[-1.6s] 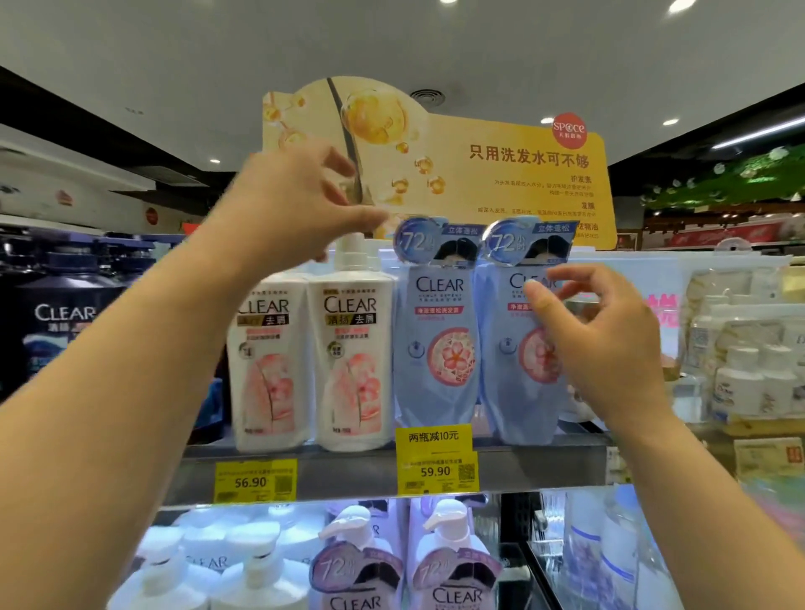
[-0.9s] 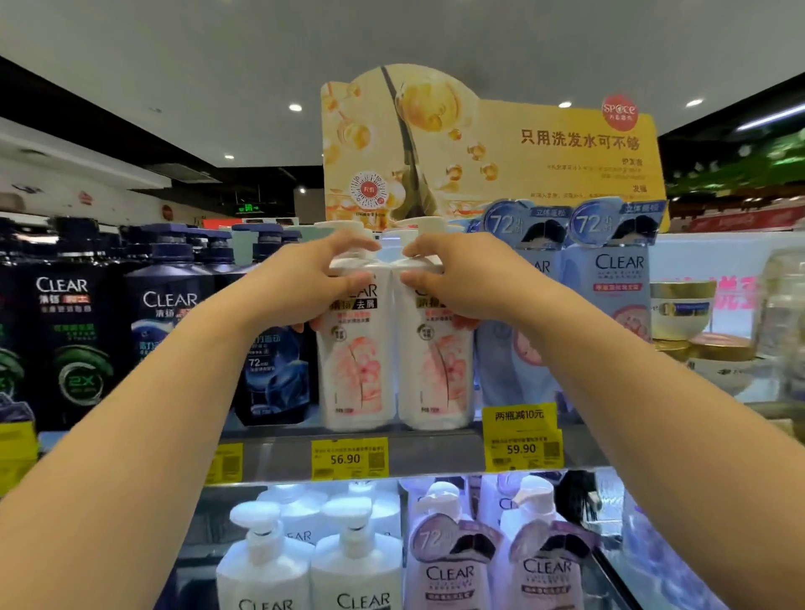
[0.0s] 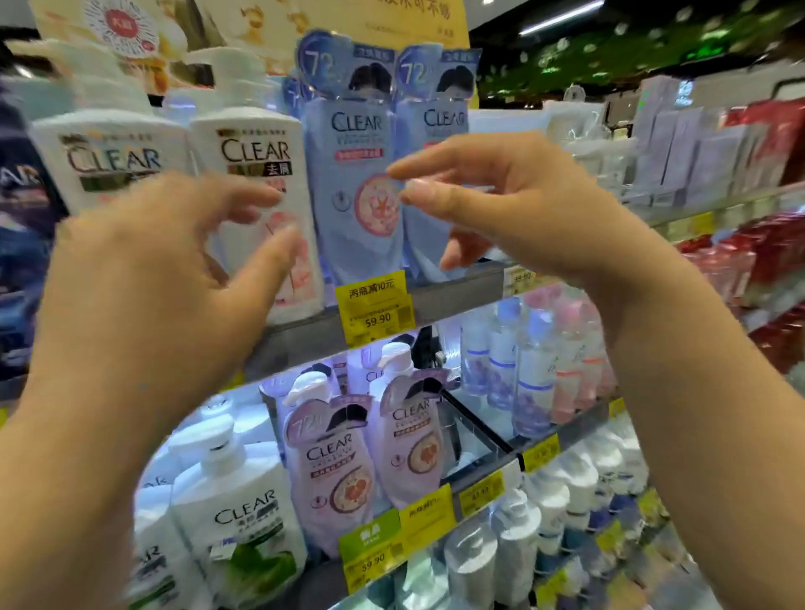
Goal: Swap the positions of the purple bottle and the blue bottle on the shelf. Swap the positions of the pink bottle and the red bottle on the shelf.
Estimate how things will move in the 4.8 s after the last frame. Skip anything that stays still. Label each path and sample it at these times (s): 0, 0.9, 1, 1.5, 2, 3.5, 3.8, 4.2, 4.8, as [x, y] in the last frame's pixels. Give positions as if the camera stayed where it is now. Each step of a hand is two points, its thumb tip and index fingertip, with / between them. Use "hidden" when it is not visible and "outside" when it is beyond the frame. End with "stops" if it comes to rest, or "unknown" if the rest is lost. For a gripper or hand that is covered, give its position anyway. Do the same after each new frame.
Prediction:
left hand: [282, 223]/[266, 185] [571, 357]/[512, 339] [565, 358]/[521, 341] [574, 361]/[524, 357] [634, 343]/[605, 336] [689, 293]/[675, 278] [721, 294]/[693, 276] [794, 260]/[771, 251] [731, 264]/[714, 256]
right hand: [413, 191]/[394, 177] [598, 324]/[588, 291] [582, 324]/[575, 284] [565, 335]/[560, 295] [647, 314]/[635, 307] [686, 288]/[680, 267] [729, 277]/[719, 269] [757, 251]/[759, 245] [757, 265]/[718, 254]

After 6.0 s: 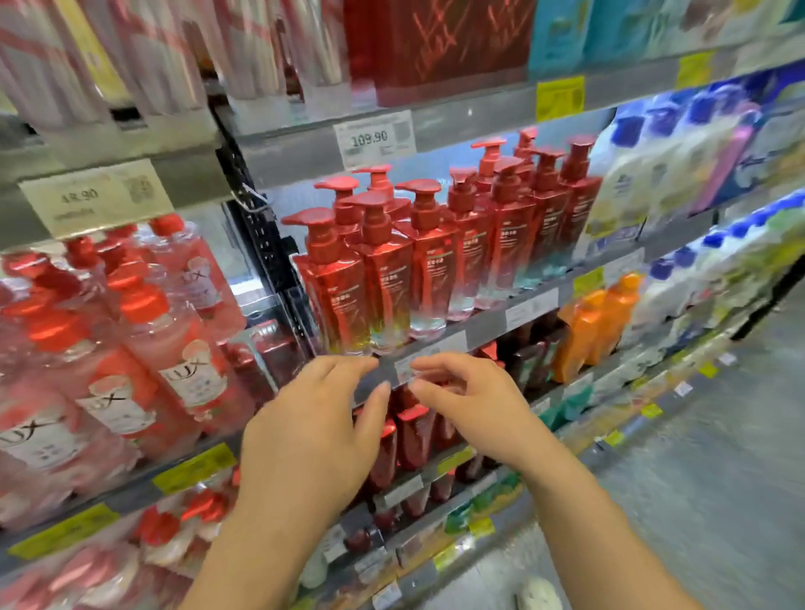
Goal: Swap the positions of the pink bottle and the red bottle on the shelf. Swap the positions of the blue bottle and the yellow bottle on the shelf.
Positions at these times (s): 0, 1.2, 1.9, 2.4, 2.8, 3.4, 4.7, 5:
left hand: [387, 383]/[377, 359] [435, 254]/[434, 240] [399, 231]/[394, 223] [366, 266]/[317, 242] [363, 265]/[306, 237] [464, 270]/[448, 262] outside outside/[788, 83]
right hand: [410, 383]/[406, 367] [453, 239]/[458, 152] [462, 226]/[478, 145] [375, 256]/[381, 207] [371, 259]/[393, 236] [479, 226]/[473, 215] outside outside

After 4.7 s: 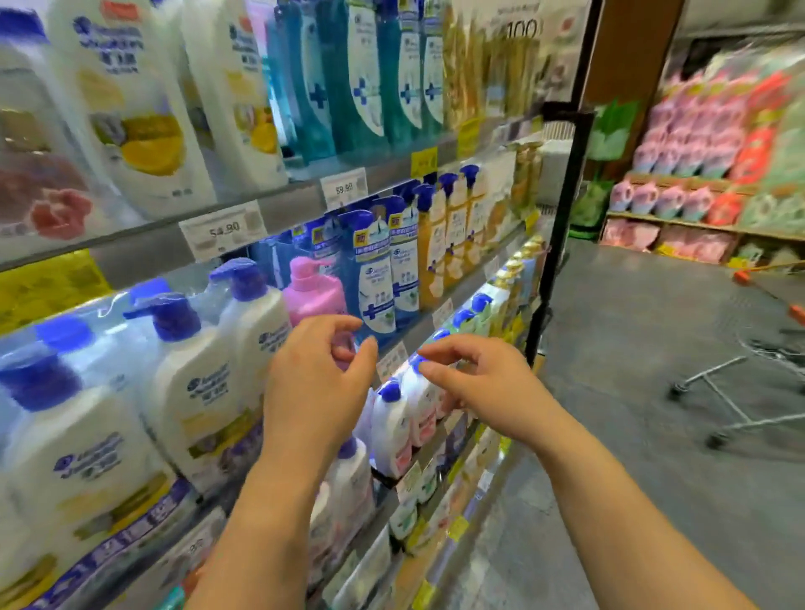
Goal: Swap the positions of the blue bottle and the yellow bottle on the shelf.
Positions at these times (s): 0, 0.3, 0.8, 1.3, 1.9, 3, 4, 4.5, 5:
left hand: [369, 341]/[362, 326] [394, 269]/[346, 229] [385, 258]/[338, 243] [389, 254]/[361, 253] [412, 229]/[365, 235] [445, 224]/[428, 212] [464, 193]/[462, 192] [473, 204]/[469, 199] [486, 187]/[483, 185]
right hand: [420, 364]/[416, 354] [430, 263]/[431, 237] [389, 243]/[391, 218] [404, 248]/[395, 223] [423, 227]/[396, 192] [459, 219]/[442, 196] [483, 199]/[476, 174] [471, 208]/[461, 192] [479, 204]/[462, 179]

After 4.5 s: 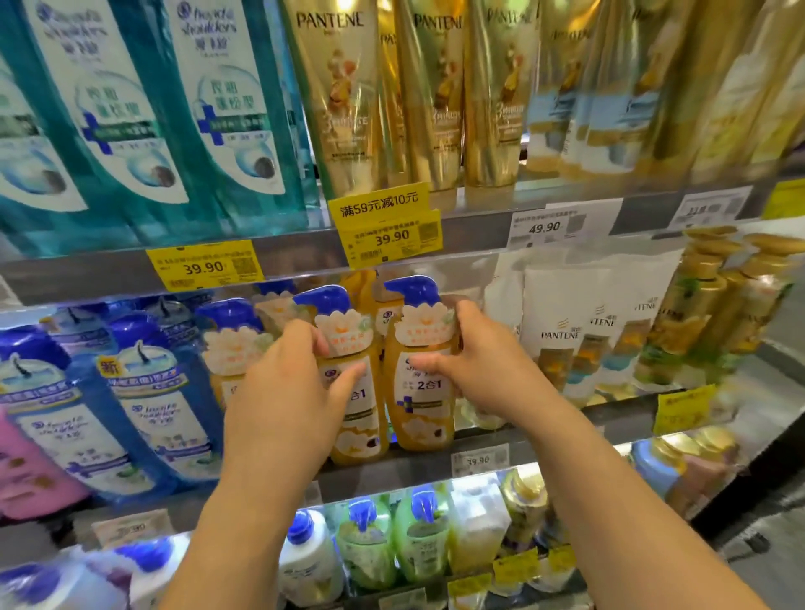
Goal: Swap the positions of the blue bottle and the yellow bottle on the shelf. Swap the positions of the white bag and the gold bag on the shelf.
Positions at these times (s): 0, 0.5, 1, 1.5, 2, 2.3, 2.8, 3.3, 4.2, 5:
white Pantene tube with gold label: [501, 314] [501, 314] [509, 345] [507, 348] [505, 351] [515, 352] [533, 352] [576, 335] stops
white Pantene tube with gold label: [557, 333] [557, 333] [556, 339] [559, 341] [556, 345] [563, 348] [563, 345] [576, 343] [576, 343] [573, 353]
white Pantene tube with blue and gold label: [600, 325] [600, 325] [600, 325] [600, 325] [600, 325] [600, 325] [600, 325] [600, 325] [634, 329] [634, 330]
left hand: [365, 361]/[322, 357] [390, 343]/[342, 345] [514, 296]/[489, 268] [458, 289]/[471, 280] [460, 285]/[468, 275] [457, 287]/[476, 284] [474, 280]/[479, 281] [577, 292]/[567, 257] [581, 261]/[558, 267] [615, 264]/[589, 247]
right hand: [408, 355]/[429, 311] [426, 356]/[439, 288] [575, 274]/[575, 246] [568, 265]/[560, 274] [559, 267]/[556, 276] [565, 264]/[559, 271] [572, 277]/[547, 256] [625, 265]/[612, 239] [667, 245]/[643, 238] [648, 267]/[650, 266]

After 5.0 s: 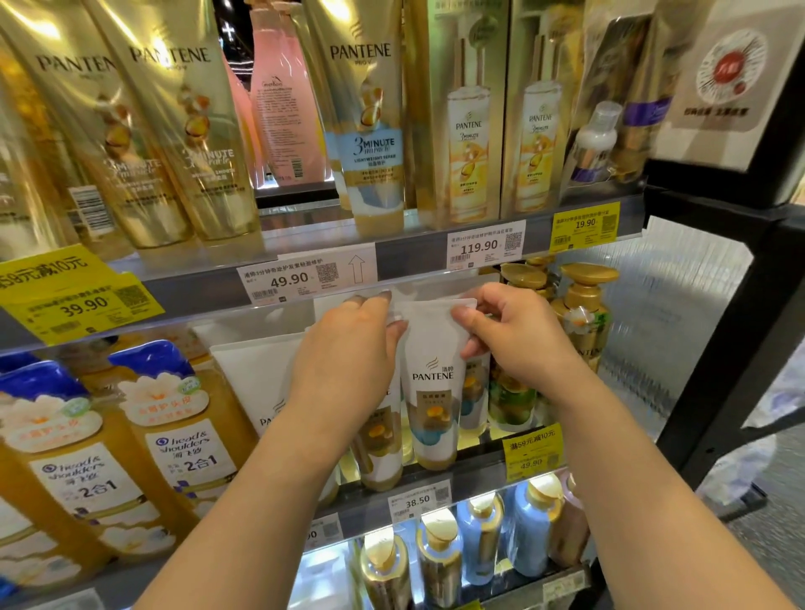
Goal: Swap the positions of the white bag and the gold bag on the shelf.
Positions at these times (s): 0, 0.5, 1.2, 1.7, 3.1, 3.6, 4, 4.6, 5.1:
white Pantene tube with blue and gold label: [434, 380] [448, 381] [444, 385] [447, 394] stops
gold Pantene tube: [15, 176] [15, 176] [15, 176] [15, 176] outside outside outside outside outside
gold Pantene tube: [111, 126] [111, 126] [111, 126] [111, 126] [111, 126] [96, 115] [103, 117] [83, 113] [71, 110]
left hand: [401, 309]/[386, 290] [395, 303]/[393, 307] [373, 310]/[358, 290] [314, 304]/[310, 291] [127, 152]/[42, 160] [91, 150]/[14, 155] outside [42, 180]/outside [45, 178]/outside
right hand: [454, 307]/[453, 306] [472, 299]/[467, 306] [464, 302]/[450, 298] [484, 249]/[489, 262] [164, 102]/[198, 42] [117, 142]/[163, 121] [117, 143]/[177, 125] [78, 167]/[165, 145] [217, 117]/[282, 113]

